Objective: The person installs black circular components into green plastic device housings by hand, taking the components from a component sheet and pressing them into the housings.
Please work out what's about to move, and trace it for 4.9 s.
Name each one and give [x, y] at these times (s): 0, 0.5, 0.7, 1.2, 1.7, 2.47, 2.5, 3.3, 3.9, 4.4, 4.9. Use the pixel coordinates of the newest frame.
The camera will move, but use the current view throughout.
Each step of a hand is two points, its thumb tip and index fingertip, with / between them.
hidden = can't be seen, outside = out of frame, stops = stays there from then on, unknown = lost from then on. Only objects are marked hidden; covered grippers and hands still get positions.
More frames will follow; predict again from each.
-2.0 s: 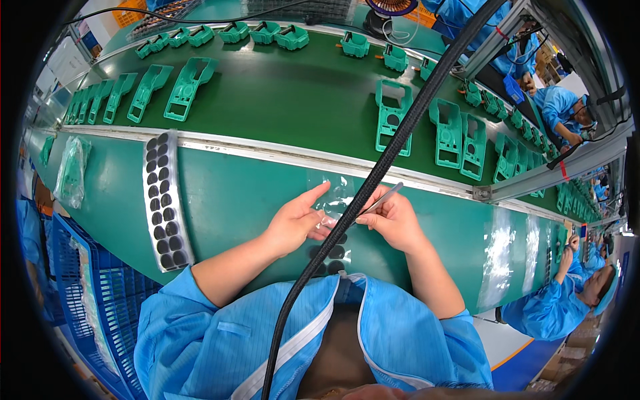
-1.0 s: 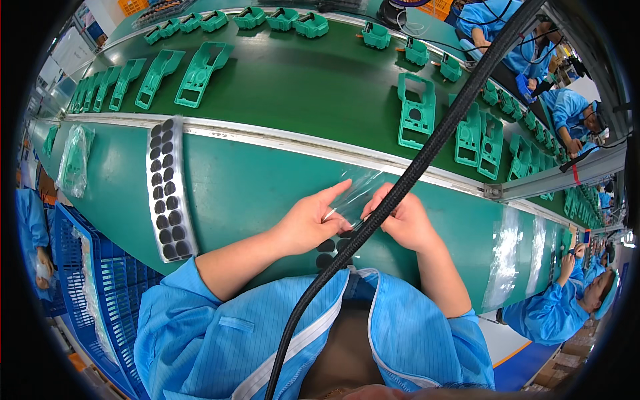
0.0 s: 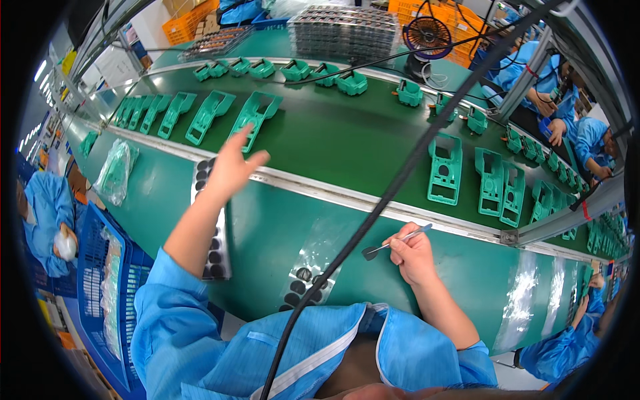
metal tweezers: [405, 237] [397, 233] [401, 235] [393, 229] [390, 226] [400, 221] [399, 222] [382, 230] [378, 229] [375, 227] [373, 228]
green plastic housing: [254, 118] [372, 128] [408, 150] stops
green plastic housing: [208, 116] [208, 116] [208, 116] [200, 115] [263, 109] [365, 256] [365, 256] [351, 241] [347, 239] stops
black circular disc: [370, 253] [361, 251] [368, 253] [367, 253] [364, 248] [368, 252] [367, 254] [353, 254] [350, 253] stops
left hand: [264, 159]/[249, 127] [365, 158]/[352, 133] [386, 164]/[376, 130] [211, 136]/[194, 119] [251, 132]/[247, 124] [339, 254]/[338, 214] [340, 255]/[340, 215] [332, 262]/[338, 218] [329, 260]/[335, 217] stops
right hand: [392, 241]/[400, 235] [382, 239]/[390, 235] [391, 239]/[398, 234] [388, 233]/[394, 224] [385, 229]/[390, 221] [386, 229]/[396, 218] [384, 232]/[393, 220] [367, 242]/[376, 230] [363, 242]/[371, 230] stops

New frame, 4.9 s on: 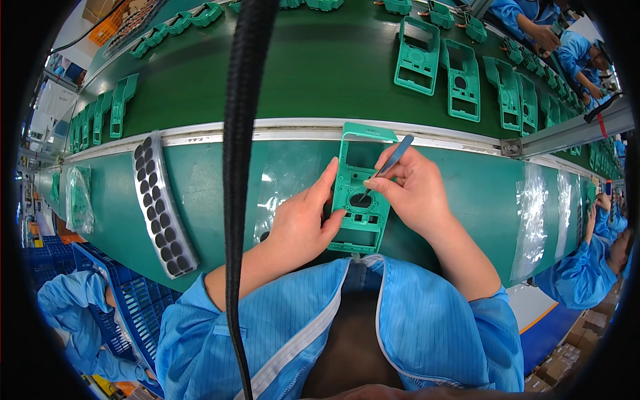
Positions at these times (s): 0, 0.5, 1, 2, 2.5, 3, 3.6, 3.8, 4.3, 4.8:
metal tweezers: [389, 164] [385, 162] [381, 161] [373, 159] [399, 146] [380, 150] [373, 149] [371, 149] [392, 145] [341, 171]
green plastic housing: [361, 188] [358, 188] [356, 187] [350, 186] [346, 186] [343, 184] [336, 183] [334, 183] [332, 184] [313, 191]
black circular disc: [361, 200] [356, 199] [353, 197] [347, 197] [343, 195] [342, 193] [335, 192] [333, 191] [331, 194] [311, 198]
left hand: [336, 216]/[331, 159] [332, 213]/[331, 159] [333, 219]/[349, 207] [332, 222]/[347, 209] [331, 222]/[344, 209] [328, 223]/[335, 200] [320, 219]/[341, 200] [319, 219]/[339, 199] [317, 220]/[331, 203] [248, 176]/[225, 141]
right hand: [373, 183]/[381, 167] [366, 181]/[376, 168] [362, 180]/[372, 168] [355, 178]/[366, 163] [372, 153]/[387, 141] [359, 155]/[371, 146] [352, 155]/[363, 147] [350, 155]/[361, 146] [378, 142]/[379, 135] [331, 189]/[357, 198]

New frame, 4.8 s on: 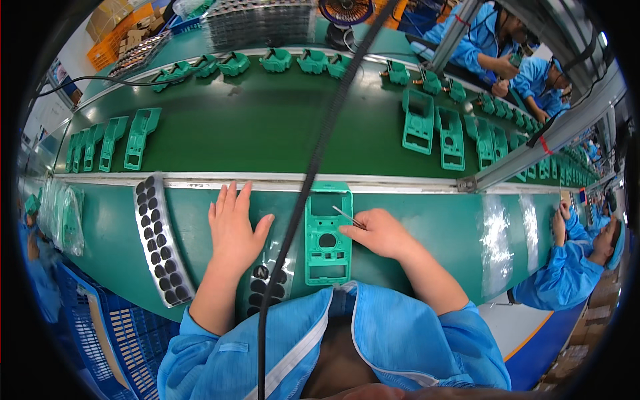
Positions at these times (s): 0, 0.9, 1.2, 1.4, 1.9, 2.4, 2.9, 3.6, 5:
metal tweezers: [349, 217] [347, 218] [372, 215] [327, 244] [336, 229] [332, 237] [334, 241] [325, 207] [322, 198]
clear sheet of black discs: [270, 275] [270, 275] [307, 235] [302, 243] [301, 244] [301, 243] [291, 248] [278, 244] [278, 244]
green plastic housing: [328, 234] [362, 129] stops
green plastic housing: [141, 138] [141, 138] [141, 138] [141, 138] [141, 138] [141, 138] [141, 138] [148, 129] [338, 122]
green plastic housing: [111, 143] [111, 143] [111, 143] [111, 143] [111, 143] [111, 143] [111, 143] [111, 143] [199, 131]
black circular disc: [327, 240] [362, 130] stops
black circular disc: hidden hidden hidden hidden hidden [305, 264] [302, 255] [298, 241] [298, 228]
left hand: [268, 221]/[247, 188] [289, 229]/[274, 197] [299, 243]/[290, 208] [300, 244]/[290, 205] [300, 242]/[295, 208] [301, 256]/[299, 211] [298, 254]/[297, 211] [157, 149]/[140, 138] [195, 163]/[197, 151]
right hand: [343, 232]/[361, 238] [350, 205]/[339, 221] [349, 219]/[348, 217] [322, 246]/[317, 243] [323, 244]/[325, 236] [321, 250]/[322, 244] [319, 261]/[325, 252] [317, 215]/[323, 208] [319, 201]/[323, 196]

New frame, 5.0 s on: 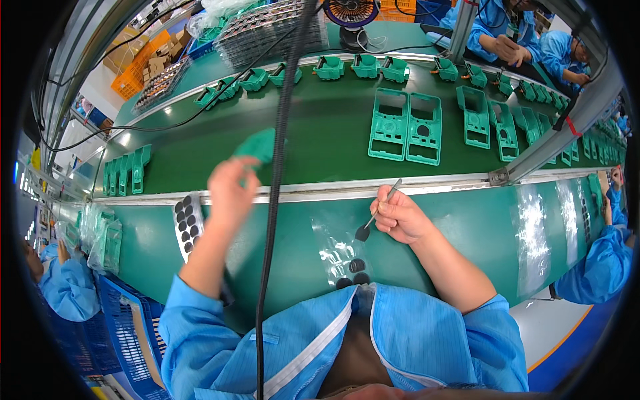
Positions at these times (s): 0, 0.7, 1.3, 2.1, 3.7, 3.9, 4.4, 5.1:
metal tweezers: [384, 203] [384, 203] [378, 204] [369, 205] [352, 207] [349, 207] [345, 207] [339, 207]
green plastic housing: [258, 149] [359, 231] [349, 228] [341, 229] [324, 230] [321, 230] [317, 229] [311, 229]
black circular disc: [362, 234] [361, 242] [351, 237] [343, 238] [328, 239] [325, 239] [321, 239] [319, 238]
left hand: [253, 178]/[255, 167] [340, 249]/[326, 205] [336, 253]/[328, 210] [328, 253]/[324, 213] [315, 252]/[311, 214] [313, 252]/[309, 214] [309, 252]/[306, 215] [306, 251]/[313, 231]
right hand: [381, 206]/[385, 201] [371, 218]/[378, 209] [362, 219]/[369, 211] [354, 220]/[361, 213] [336, 223]/[343, 215] [334, 222]/[341, 215] [330, 222]/[336, 215] [325, 222]/[331, 215]

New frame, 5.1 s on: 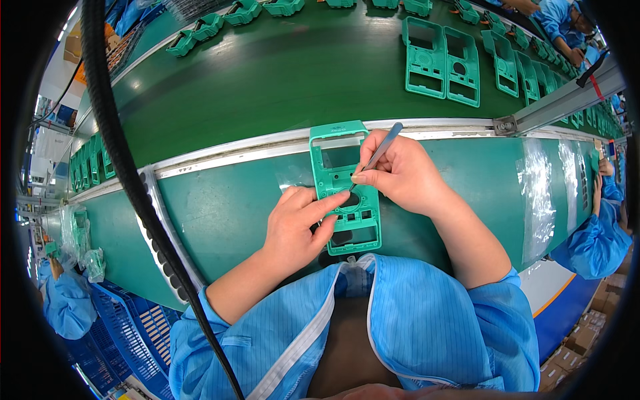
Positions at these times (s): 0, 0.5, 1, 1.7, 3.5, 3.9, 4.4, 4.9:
metal tweezers: [377, 155] [371, 155] [367, 155] [363, 154] [357, 142] [389, 121] [364, 147] [338, 175]
clear sheet of black discs: [287, 184] [287, 184] [287, 184] [287, 184] [287, 184] [287, 184] [287, 184] [255, 209]
green plastic housing: [345, 188] [341, 188] [340, 188] [336, 188] [332, 188] [333, 181] [365, 117] [388, 79]
black circular disc: [350, 200] [344, 199] [342, 198] [339, 197] [337, 198] [333, 187] [364, 123] [387, 82]
left hand: [329, 219]/[341, 191] [327, 218]/[338, 209] [323, 219]/[334, 207] [322, 217]/[331, 205] [313, 215]/[330, 192] [307, 206]/[309, 172] [295, 199]/[267, 153] [288, 193]/[257, 143]
right hand: [358, 177]/[366, 167] [353, 179]/[360, 166] [350, 178]/[357, 167] [346, 177]/[354, 168] [340, 156]/[350, 145] [381, 135]/[375, 141] [370, 122]/[377, 128] [353, 142]/[338, 165]

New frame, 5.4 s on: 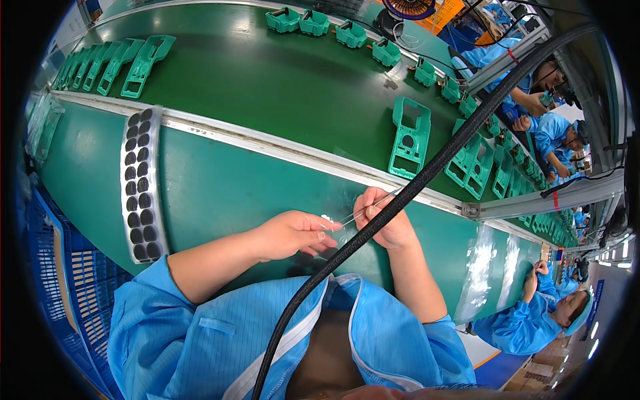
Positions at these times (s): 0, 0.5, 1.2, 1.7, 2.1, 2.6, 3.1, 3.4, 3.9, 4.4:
metal tweezers: [370, 205] [370, 203] [359, 210] [347, 208] stops
clear sheet of black discs: [328, 236] [319, 226] [315, 230] [314, 228] [309, 231] [306, 234] [302, 232] [301, 226] [298, 222] [291, 224]
left hand: [325, 233]/[338, 225] [318, 214]/[333, 208] [314, 212]/[330, 212] [314, 211]/[328, 209] [310, 216]/[319, 200] [306, 210]/[314, 189] [302, 208]/[311, 188] [296, 206]/[308, 187] [293, 206]/[304, 188] [284, 207]/[296, 189]
right hand: [371, 206]/[367, 204] [359, 210]/[366, 200] [346, 219]/[354, 210] [346, 209]/[353, 184] [340, 299]/[341, 284] [329, 379]/[323, 372] [322, 388]/[319, 378] [324, 387]/[322, 376] [321, 392]/[319, 376] [314, 399]/[311, 380]

